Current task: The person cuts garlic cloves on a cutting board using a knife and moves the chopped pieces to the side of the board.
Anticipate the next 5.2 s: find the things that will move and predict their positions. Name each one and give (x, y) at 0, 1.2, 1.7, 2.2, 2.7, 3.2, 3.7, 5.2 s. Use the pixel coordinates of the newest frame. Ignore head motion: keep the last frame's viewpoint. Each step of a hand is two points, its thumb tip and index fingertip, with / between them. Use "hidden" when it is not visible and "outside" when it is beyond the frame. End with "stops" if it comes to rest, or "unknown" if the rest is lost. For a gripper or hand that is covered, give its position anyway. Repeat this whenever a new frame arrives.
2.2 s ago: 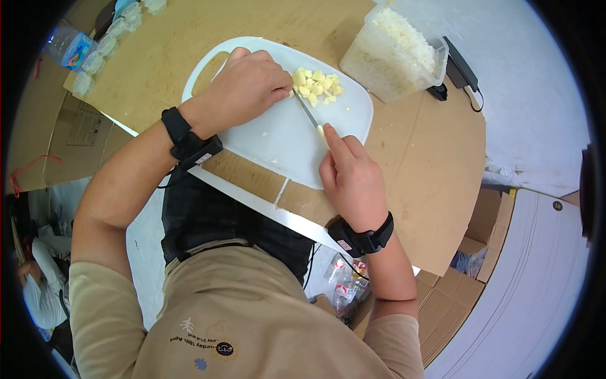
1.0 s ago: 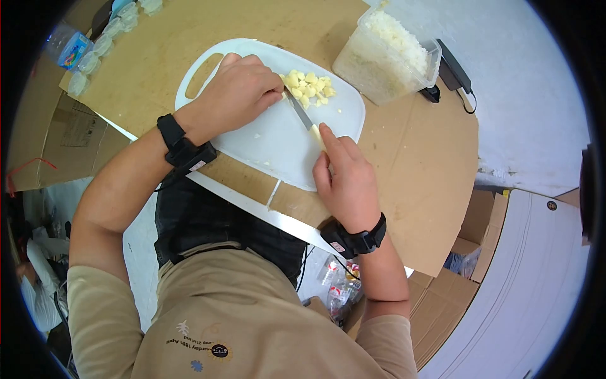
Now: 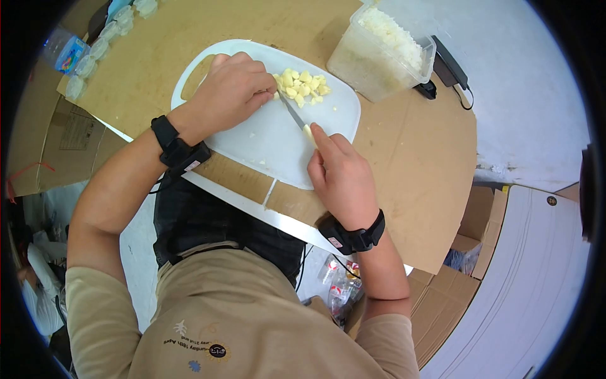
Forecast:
small knife with cream handle: (304, 127) (306, 127) (305, 128) (303, 130) (306, 129) (304, 132) (321, 122) (308, 128)
right hand: (318, 156)/(316, 126) (320, 157)/(317, 128) (318, 158)/(317, 129) (317, 160)/(315, 131) (321, 159)/(319, 130) (319, 161)/(317, 132) (333, 153)/(335, 123) (325, 158)/(321, 130)

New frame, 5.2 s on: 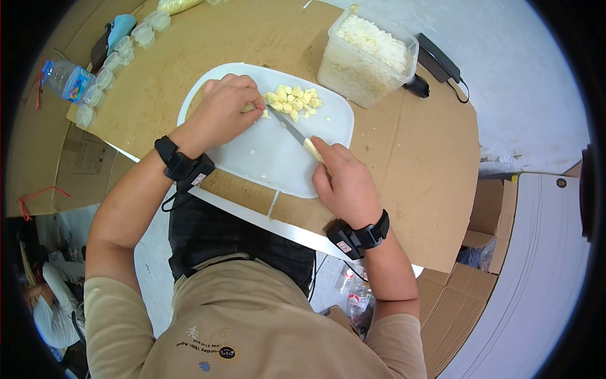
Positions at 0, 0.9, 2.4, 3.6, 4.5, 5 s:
left hand: (256, 113)/(255, 111) (260, 112)/(256, 110) (260, 115)/(257, 113) (259, 116)/(256, 112) (258, 115)/(255, 110) (246, 94)/(250, 89)

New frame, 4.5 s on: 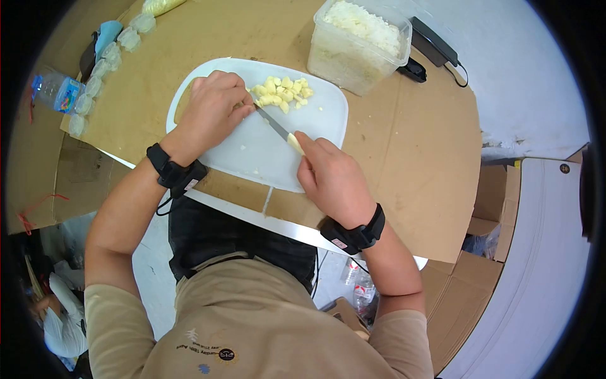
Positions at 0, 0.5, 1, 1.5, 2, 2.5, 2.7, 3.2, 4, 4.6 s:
peeled garlic clove: hidden (235, 100) (236, 99) (253, 102) stops
left hand: (247, 110)/(243, 105) (232, 89)/(236, 84) (230, 100)/(230, 92) (247, 104)/(247, 97) (243, 111)/(245, 98) (242, 110)/(240, 103) stops

